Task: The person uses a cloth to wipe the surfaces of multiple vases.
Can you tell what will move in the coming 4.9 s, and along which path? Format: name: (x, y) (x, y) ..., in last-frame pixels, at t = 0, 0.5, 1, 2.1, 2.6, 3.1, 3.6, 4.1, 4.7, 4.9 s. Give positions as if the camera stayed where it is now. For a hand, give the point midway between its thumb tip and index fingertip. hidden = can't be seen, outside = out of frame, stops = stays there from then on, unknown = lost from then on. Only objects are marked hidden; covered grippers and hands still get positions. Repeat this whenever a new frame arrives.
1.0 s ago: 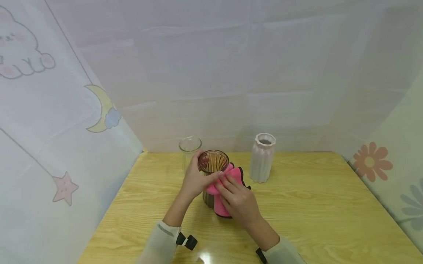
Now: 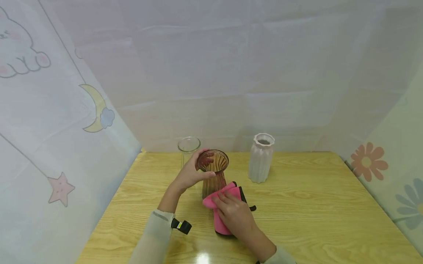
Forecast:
pink cloth with black trim: (226, 208) (228, 215) (232, 190) (227, 202) (228, 212) (229, 211) (229, 188) (227, 195) (228, 209) (229, 213)
right hand: (218, 203) (219, 209) (227, 191) (220, 199) (219, 206) (225, 202) (221, 185) (221, 192) (220, 204) (220, 207)

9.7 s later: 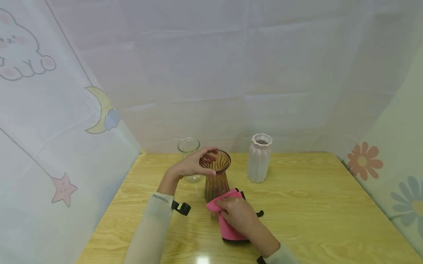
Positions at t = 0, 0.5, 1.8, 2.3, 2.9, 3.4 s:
pink cloth with black trim: (230, 214) (234, 191) (226, 200) (227, 209) (230, 191) (226, 190)
right hand: (222, 207) (230, 189) (220, 198) (219, 205) (225, 190) (220, 186)

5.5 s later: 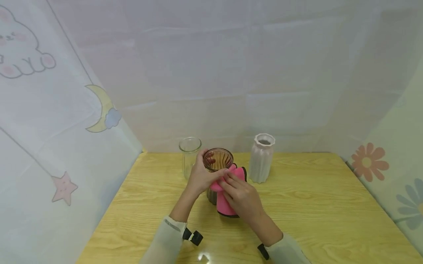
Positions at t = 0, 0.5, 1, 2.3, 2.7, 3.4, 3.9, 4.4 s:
pink cloth with black trim: (229, 189) (228, 199) (230, 210) (231, 188) (232, 198) (233, 214) (235, 209) (232, 188)
right hand: (223, 185) (222, 194) (221, 204) (225, 186) (224, 197) (224, 207) (230, 198) (227, 183)

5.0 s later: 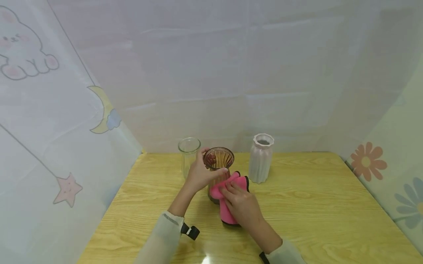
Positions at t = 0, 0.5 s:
pink cloth with black trim: (231, 197) (234, 210)
right hand: (226, 194) (225, 205)

